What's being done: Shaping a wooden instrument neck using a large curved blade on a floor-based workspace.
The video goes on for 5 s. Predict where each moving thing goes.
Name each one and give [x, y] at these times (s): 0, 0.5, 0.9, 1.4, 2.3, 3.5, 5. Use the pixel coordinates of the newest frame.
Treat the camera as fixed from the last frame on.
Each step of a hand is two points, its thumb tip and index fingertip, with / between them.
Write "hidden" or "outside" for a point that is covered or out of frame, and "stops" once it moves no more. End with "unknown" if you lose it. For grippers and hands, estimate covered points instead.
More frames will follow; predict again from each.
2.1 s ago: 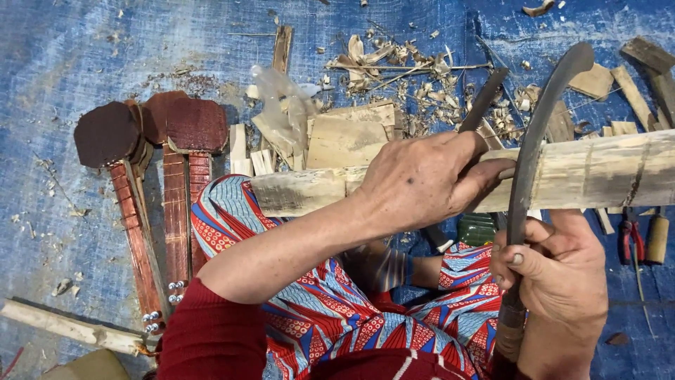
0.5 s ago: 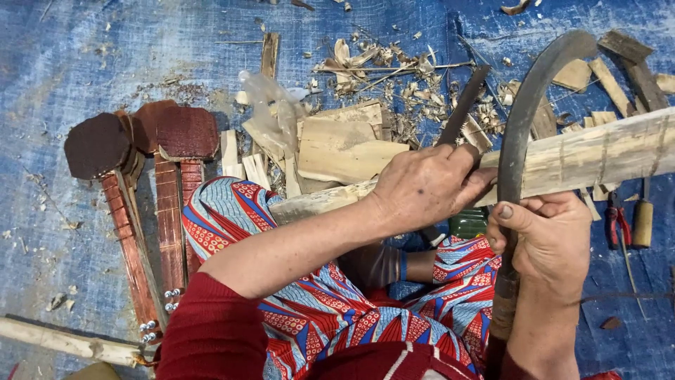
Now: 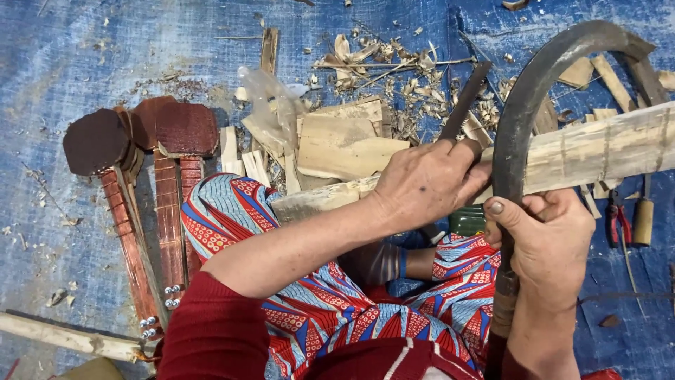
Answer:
pale wooden instrument neck: [538, 165] [524, 155] [528, 156] [535, 163] [534, 171] [538, 163] [534, 171]
large curved billhook knife: [508, 179] [567, 187] [506, 193] [512, 195] [505, 199] [504, 183] [507, 201]
left hand: [471, 171]/[479, 158] [491, 160]/[458, 156] [489, 161]/[467, 146] [490, 164]/[460, 157] [486, 169]/[474, 153] [482, 171]/[460, 165] [491, 176]/[464, 163]
right hand: [498, 205]/[524, 204] [567, 228]/[560, 201] [500, 229]/[510, 197] [510, 238]/[517, 212] [503, 242]/[532, 228] [490, 207]/[520, 203] [501, 239]/[519, 210]

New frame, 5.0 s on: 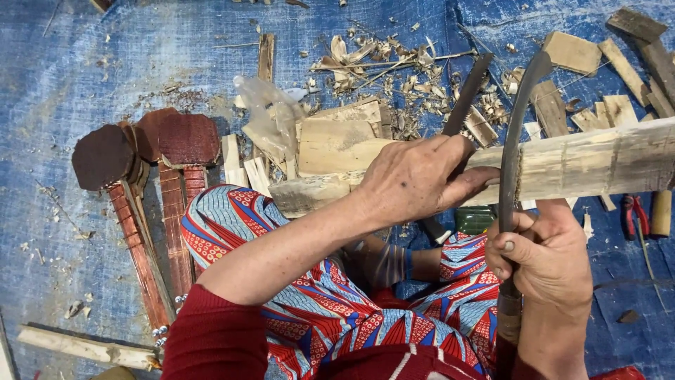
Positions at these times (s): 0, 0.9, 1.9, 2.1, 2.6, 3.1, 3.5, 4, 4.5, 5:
pale wooden instrument neck: [534, 169] [536, 172] [531, 169] [521, 165] [519, 167] [520, 170] [524, 169] [523, 166] [499, 148] [490, 161]
large curved billhook knife: [507, 201] [508, 197] [500, 184] [489, 192] [491, 194] [492, 191] [495, 184] [494, 180] [543, 195] [522, 191]
small narrow hand saw: [456, 120] [459, 129] [459, 131] [462, 126] [461, 127] [461, 132] [459, 134] [453, 130] [449, 112] [437, 122]
left hand: [486, 177]/[457, 164] [486, 183]/[456, 175] [477, 179]/[462, 168] [470, 174]/[452, 160] [474, 177]/[441, 168] [473, 181]/[448, 171] [469, 180]/[456, 169] [475, 175]/[456, 164] [463, 157]/[436, 150] [467, 170]/[441, 157]
right hand: [501, 241]/[520, 209] [505, 225]/[511, 193] [492, 205]/[517, 199] [490, 221]/[528, 213] [490, 222]/[516, 203] [491, 213]/[499, 188] [489, 201]/[506, 187] [489, 202]/[505, 185] [544, 242]/[516, 176] [522, 243]/[506, 216]

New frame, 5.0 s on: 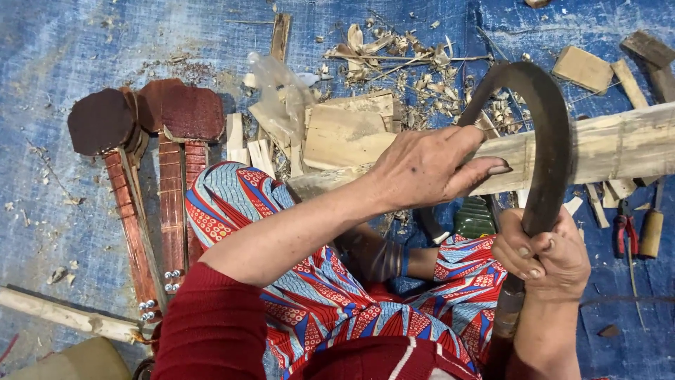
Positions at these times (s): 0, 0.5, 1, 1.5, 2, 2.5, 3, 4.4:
pale wooden instrument neck: [519, 159] [514, 163] [514, 173] [508, 180] [526, 170] [527, 172] stops
large curved billhook knife: [547, 192] [541, 190] [539, 193] [535, 193] [509, 198] [502, 200] [505, 193] [503, 204]
small narrow hand saw: [468, 116] [463, 116] [460, 124] [455, 132] [464, 122] [467, 123] [464, 126] [469, 122]
left hand: [494, 166]/[468, 151] [493, 166]/[466, 154] [491, 175]/[460, 167] [494, 186]/[466, 171] [488, 178]/[458, 161] [486, 179]/[454, 163] [484, 172]/[463, 164] [487, 185]/[446, 164]
right hand: [543, 243]/[528, 216] [537, 238]/[518, 205] [535, 239]/[517, 227] [538, 231]/[514, 215] [498, 238]/[506, 213] [495, 234]/[510, 192] [493, 218]/[518, 200] [496, 241]/[515, 199]

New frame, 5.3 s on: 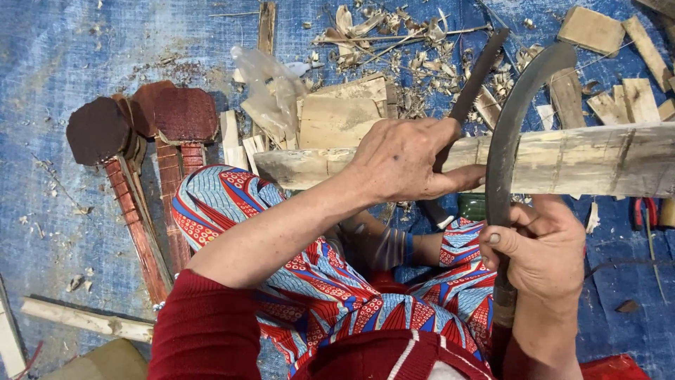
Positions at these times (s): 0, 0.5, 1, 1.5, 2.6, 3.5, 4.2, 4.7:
pale wooden instrument neck: [529, 163] [519, 160] [515, 155] [517, 158] [523, 166] [508, 156] [498, 149] [500, 148]
large curved billhook knife: [498, 194] [490, 193] [484, 193] [488, 194] [497, 196] [537, 189] [529, 184] [529, 183]
small narrow hand saw: [460, 110] [455, 108] [456, 106] [456, 108] [445, 119] [448, 106] [430, 105] [430, 105]
left hand: [480, 175]/[440, 153] [472, 176]/[459, 141] [476, 167]/[449, 138] [478, 169]/[453, 140] [482, 176]/[455, 147] [492, 164]/[462, 129] [490, 157]/[450, 138] [490, 159]/[455, 136]
right hand: [495, 236]/[523, 214] [485, 231]/[504, 191] [477, 232]/[500, 175] [482, 236]/[507, 200] [491, 230]/[509, 209] [545, 233]/[512, 206] [517, 235]/[508, 187] [517, 233]/[508, 188]

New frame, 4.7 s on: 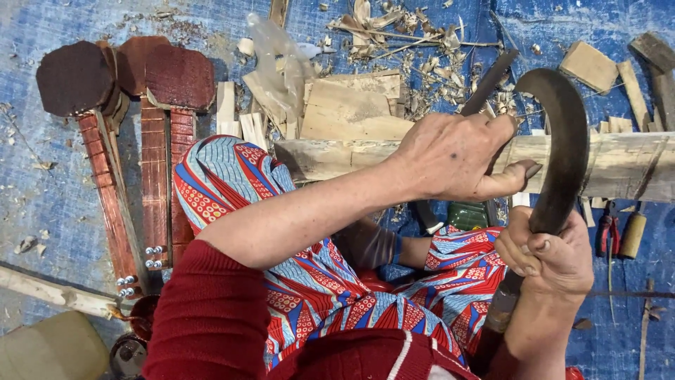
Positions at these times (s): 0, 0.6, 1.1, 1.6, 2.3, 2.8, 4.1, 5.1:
pale wooden instrument neck: [536, 157] [537, 160] [532, 159] [535, 163] [533, 166] [533, 170] [551, 162] [556, 171]
large curved billhook knife: [558, 195] [559, 197] [554, 197] [556, 197] [555, 198] [553, 197] [516, 202] [519, 203]
left hand: [528, 166]/[491, 140] [527, 167]/[491, 140] [524, 166]/[490, 142] [522, 163]/[487, 147] [520, 168]/[483, 156] [517, 167]/[482, 155] [521, 161]/[490, 130] [527, 173]/[490, 142]
right hand: [539, 241]/[535, 198] [538, 243]/[534, 210] [532, 241]/[534, 208] [527, 239]/[530, 202] [527, 238]/[529, 187] [527, 231]/[529, 183] [503, 233]/[534, 179] [512, 237]/[556, 196]

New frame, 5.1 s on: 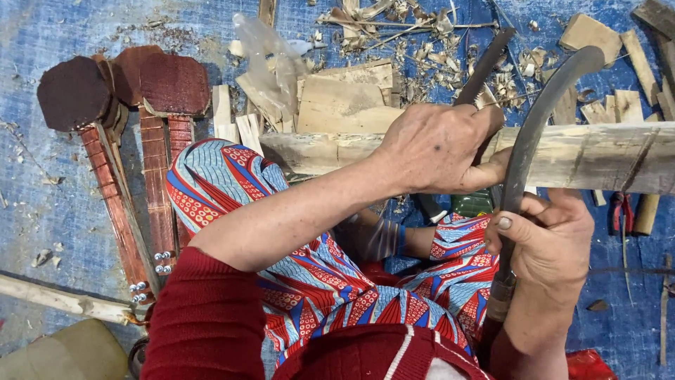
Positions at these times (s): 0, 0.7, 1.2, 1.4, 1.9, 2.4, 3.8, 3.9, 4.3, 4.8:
pale wooden instrument neck: [546, 156] [551, 165] [550, 164] [548, 153] [550, 163] [549, 170] [547, 161] [547, 149] [525, 146] [514, 153]
large curved billhook knife: [513, 191] [517, 188] [519, 186] [509, 192] [516, 194] [514, 196] [515, 188] [518, 186] [552, 191] [541, 187]
left hand: [516, 161]/[478, 131] [507, 168]/[472, 149] [514, 167]/[479, 142] [514, 158]/[484, 132] [517, 162]/[481, 134] [508, 166]/[481, 138] [504, 163]/[478, 138] [496, 147]/[467, 139] [503, 145]/[465, 134] [503, 149]/[466, 139]
right hand: [507, 226]/[548, 182] [509, 214]/[523, 188] [505, 210]/[540, 194] [497, 220]/[535, 163] [505, 232]/[536, 199] [501, 233]/[509, 218] [504, 215]/[529, 178] [513, 217]/[513, 192] [528, 238]/[522, 190] [516, 230]/[518, 180]

